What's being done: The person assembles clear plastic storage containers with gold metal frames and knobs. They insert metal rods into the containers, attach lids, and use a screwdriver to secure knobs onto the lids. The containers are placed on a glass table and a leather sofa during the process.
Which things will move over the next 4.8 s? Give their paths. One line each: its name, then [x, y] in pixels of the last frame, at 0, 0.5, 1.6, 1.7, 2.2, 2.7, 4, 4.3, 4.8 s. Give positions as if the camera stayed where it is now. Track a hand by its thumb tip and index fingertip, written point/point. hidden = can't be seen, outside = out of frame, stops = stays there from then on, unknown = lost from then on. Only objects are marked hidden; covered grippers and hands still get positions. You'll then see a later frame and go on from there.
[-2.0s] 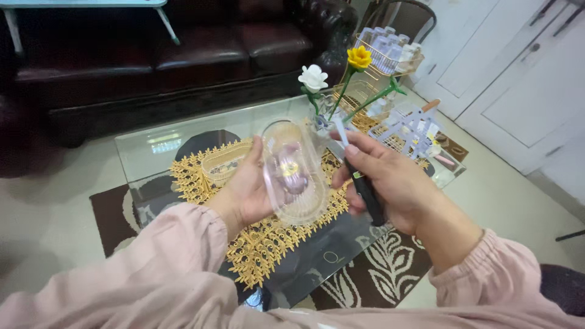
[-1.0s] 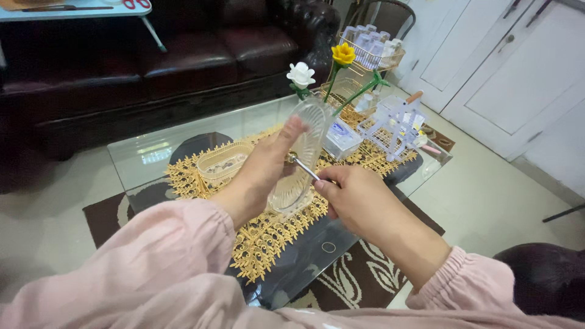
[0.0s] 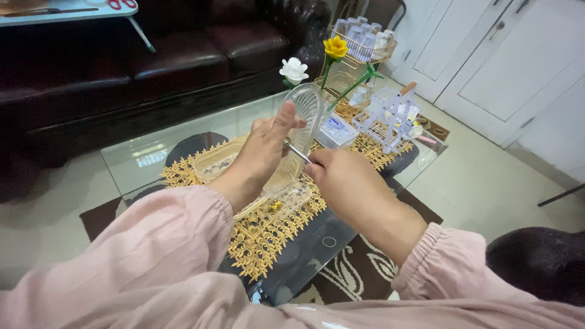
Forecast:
clear oval lid with gold knob: [294, 142] [294, 142] [273, 144] [271, 138] [273, 152] [276, 143] [278, 139] [274, 130] [257, 112]
black-handled screwdriver: [309, 162] [320, 162] [309, 155] [313, 152] [304, 163] [323, 177] [304, 156] [307, 142] [323, 152]
left hand: [283, 106]/[305, 129] [256, 96]/[293, 116] [263, 117]/[280, 126] [260, 111]/[277, 122] [261, 128]/[273, 144] [265, 114]/[277, 129] [265, 111]/[277, 130] [264, 114]/[275, 127] [257, 100]/[262, 118]
right hand: [306, 166]/[311, 169] [312, 165]/[313, 168] [303, 166]/[302, 150] [299, 155]/[299, 147] [298, 175]/[300, 165] [310, 158]/[296, 174] [301, 160]/[308, 171] [301, 153]/[310, 144] [295, 133]/[289, 148]

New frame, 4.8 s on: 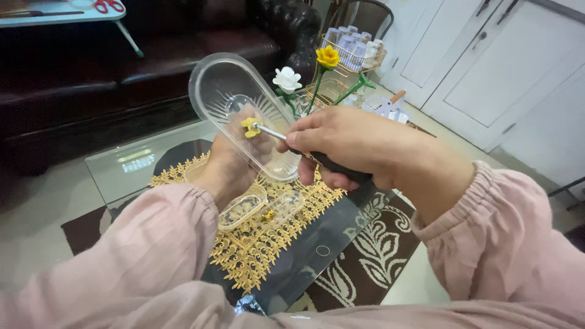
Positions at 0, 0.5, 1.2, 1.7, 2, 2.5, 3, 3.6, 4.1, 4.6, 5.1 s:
clear oval lid with gold knob: [249, 119] [259, 130] [265, 131] [262, 145] [258, 142] [258, 146] [259, 150] [257, 139] [268, 151] [270, 160] [287, 177]
black-handled screwdriver: [314, 156] [294, 140] [290, 142] [290, 151] [264, 116] [270, 90] [261, 103] [281, 106] [277, 131] [265, 125] [295, 160]
left hand: [249, 107]/[254, 125] [245, 114]/[262, 123] [245, 117]/[263, 122] [253, 134]/[263, 153] [251, 139]/[259, 157] [250, 146]/[257, 170] [253, 154]/[262, 168] [264, 151]/[266, 161] [272, 166]/[283, 177] [280, 179]/[275, 193] [283, 194]/[284, 209]
right hand: [286, 138]/[281, 153] [286, 152]/[288, 141] [293, 150]/[301, 152] [298, 168]/[296, 173] [294, 164]/[295, 155] [296, 169]/[293, 152] [295, 168]/[287, 158] [310, 157]/[300, 141] [282, 176]/[291, 177] [280, 182]/[282, 175] [290, 195]/[289, 180]

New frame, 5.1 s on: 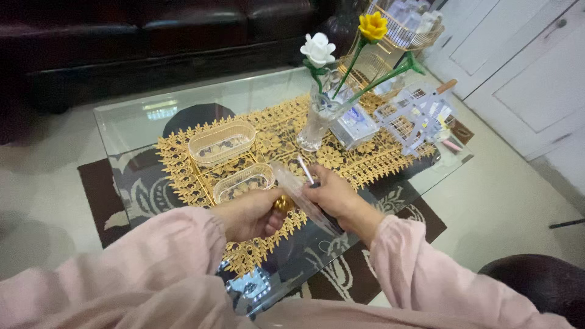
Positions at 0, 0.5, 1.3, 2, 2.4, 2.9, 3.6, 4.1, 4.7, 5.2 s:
clear oval lid with gold knob: [302, 198] [312, 220] [273, 231] [280, 226] [284, 242] stops
black-handled screwdriver: [316, 186] [320, 221] [280, 210] [291, 207] [292, 198] [277, 210] stops
gold wire frame: [233, 164] [233, 164] [233, 164] [233, 164] [233, 164] [215, 154] [253, 134] [265, 138] [258, 170] [253, 222]
clear ribbed oval container: [222, 143] [222, 143] [222, 143] [222, 143] [222, 143] [203, 140] [219, 107] [235, 94] [224, 115] [252, 147]
clear ribbed oval container: [243, 184] [243, 184] [243, 184] [243, 184] [243, 184] [231, 172] [230, 172] [234, 179] [234, 205] [210, 202]
left hand: [291, 188]/[289, 206] [294, 222]/[300, 224] [241, 254]/[241, 252] [238, 208]/[236, 202] [232, 205]/[233, 201] [225, 181]/[227, 184] [215, 180]/[223, 174] [235, 91]/[218, 75] [210, 124]/[224, 124] [226, 133]/[240, 137]
right hand: [299, 191]/[300, 172] [305, 221]/[304, 223] [272, 230]/[272, 226] [283, 224]/[281, 223] [286, 211]/[285, 213] [273, 190]/[275, 183] [262, 153]/[252, 144] [267, 159]/[260, 144] [281, 190]/[268, 170] [266, 122]/[282, 135]

